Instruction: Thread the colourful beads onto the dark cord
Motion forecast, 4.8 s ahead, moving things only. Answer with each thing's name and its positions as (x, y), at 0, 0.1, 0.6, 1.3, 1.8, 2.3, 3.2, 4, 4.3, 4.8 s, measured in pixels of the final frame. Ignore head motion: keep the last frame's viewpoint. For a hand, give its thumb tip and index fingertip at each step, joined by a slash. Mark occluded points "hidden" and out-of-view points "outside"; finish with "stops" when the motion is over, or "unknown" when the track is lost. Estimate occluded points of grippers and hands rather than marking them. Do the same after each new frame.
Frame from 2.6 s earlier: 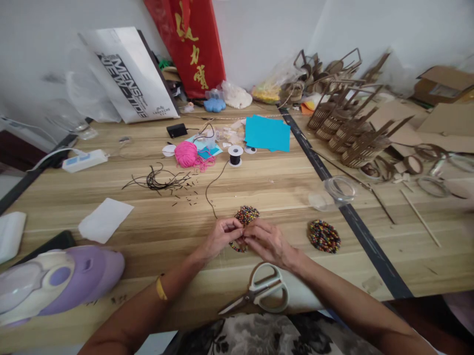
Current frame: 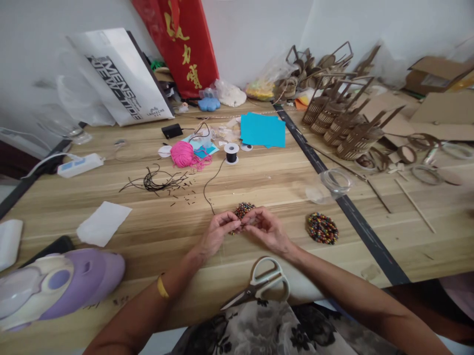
left hand: (242, 224)/(238, 225) (242, 224)/(238, 224) (243, 224)/(239, 226) (243, 225)/(239, 229) (244, 236)/(242, 237) (242, 237)/(243, 239) (241, 237)/(240, 240) (241, 232)/(237, 234) (240, 232)/(236, 234) (241, 235)/(241, 239)
right hand: (246, 228)/(247, 219) (246, 228)/(245, 222) (247, 234)/(239, 233) (248, 238)/(240, 239) (249, 239)/(240, 239) (244, 234)/(246, 238) (245, 236)/(240, 237) (246, 238)/(245, 231) (245, 240)/(241, 236) (246, 236)/(244, 239)

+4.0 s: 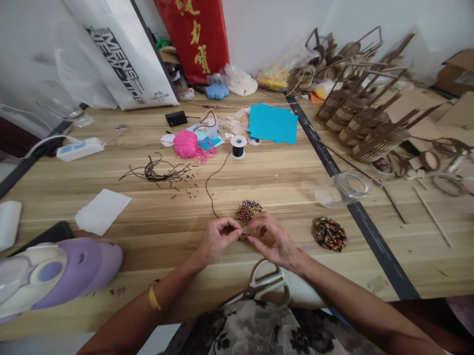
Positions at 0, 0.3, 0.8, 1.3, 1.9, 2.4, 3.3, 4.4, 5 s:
colourful beaded bracelet: (231, 232) (231, 232) (232, 236) (232, 236) (235, 239) (235, 239) (236, 240) (239, 244) (240, 244)
left hand: (244, 232)/(240, 233) (244, 232)/(239, 233) (244, 235)/(244, 239) stops
right hand: (250, 239)/(250, 232) (248, 241)/(244, 237) (250, 238)/(247, 241) (248, 236)/(249, 241) (247, 234)/(250, 237) (247, 235)/(246, 239) stops

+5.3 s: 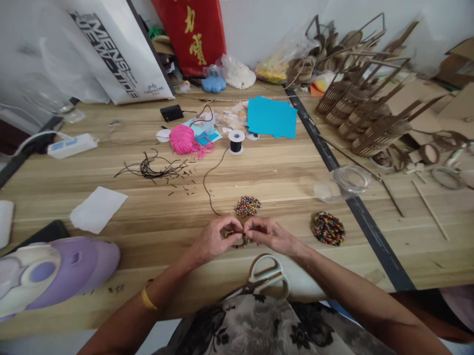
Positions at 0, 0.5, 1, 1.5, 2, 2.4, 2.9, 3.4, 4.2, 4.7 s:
left hand: (239, 235)/(242, 233) (246, 239)/(243, 238) (245, 238)/(244, 238) (244, 240)/(244, 242) (239, 238)/(236, 240) (240, 234)/(237, 235) (243, 246)/(241, 239) (243, 241)/(240, 239) (239, 242)/(237, 240) (242, 246)/(236, 242)

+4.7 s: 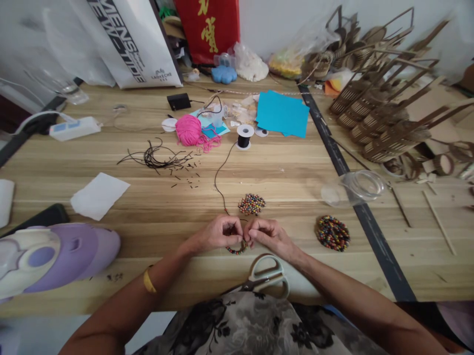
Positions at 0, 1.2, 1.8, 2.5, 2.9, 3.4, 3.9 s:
colourful beaded bracelet: (236, 244) (237, 247) (236, 243) (238, 237) (243, 237) (248, 238) (248, 235)
left hand: (246, 244)/(239, 240) (242, 245)/(238, 239) (245, 245)/(242, 238) (242, 235)/(243, 227) (247, 235)/(246, 227) (249, 237)/(248, 230) (248, 236)/(245, 232)
right hand: (251, 234)/(252, 243) (249, 240)/(250, 252) (255, 232)/(253, 243) (255, 226)/(254, 209) (248, 241)/(250, 238) stops

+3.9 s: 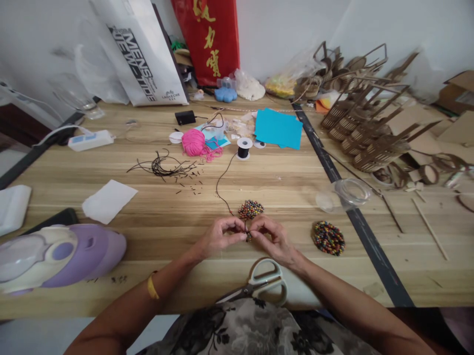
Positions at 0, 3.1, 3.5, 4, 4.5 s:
colourful beaded bracelet: (247, 237) (231, 230) (230, 230) (231, 234) (231, 234)
left hand: (248, 238)/(245, 235) (237, 221)/(238, 223) (237, 221)/(236, 225) stops
right hand: (252, 233)/(251, 237) (257, 233)/(253, 217) (241, 224)/(237, 224) (242, 227)/(237, 231) (243, 227)/(239, 232)

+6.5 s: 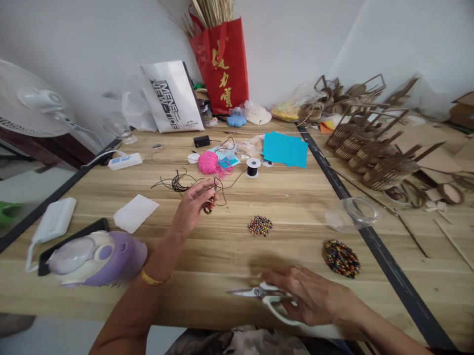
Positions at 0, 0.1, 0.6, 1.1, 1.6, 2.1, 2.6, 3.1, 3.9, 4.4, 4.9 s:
colourful beaded bracelet: (209, 205) (211, 212) (220, 229) (221, 229) (224, 230) (228, 233) (223, 230) (208, 220) (209, 226) (211, 229) (212, 230)
white-handled scissors: (267, 296) (268, 285) (257, 238) (247, 246) (248, 243) (248, 243) (240, 235) (222, 220) (243, 232) stops
dark cord: (224, 189) (224, 190) (214, 197) stops
left hand: (217, 192)/(219, 184) (217, 198)/(220, 190) (227, 219)/(226, 216) (225, 217)/(225, 220) (227, 221)/(227, 222) (232, 225)/(233, 226) (225, 220)/(226, 220) (209, 209)/(208, 209) (215, 218)/(216, 210) (218, 223)/(221, 215) (218, 222)/(222, 216)
right hand: (287, 302)/(265, 293) (287, 301)/(264, 286) (257, 254)/(249, 236) (245, 264)/(243, 240) (245, 260)/(245, 238) (245, 256)/(243, 234) (238, 246)/(234, 228) (223, 227)/(219, 220) (240, 241)/(234, 236) stops

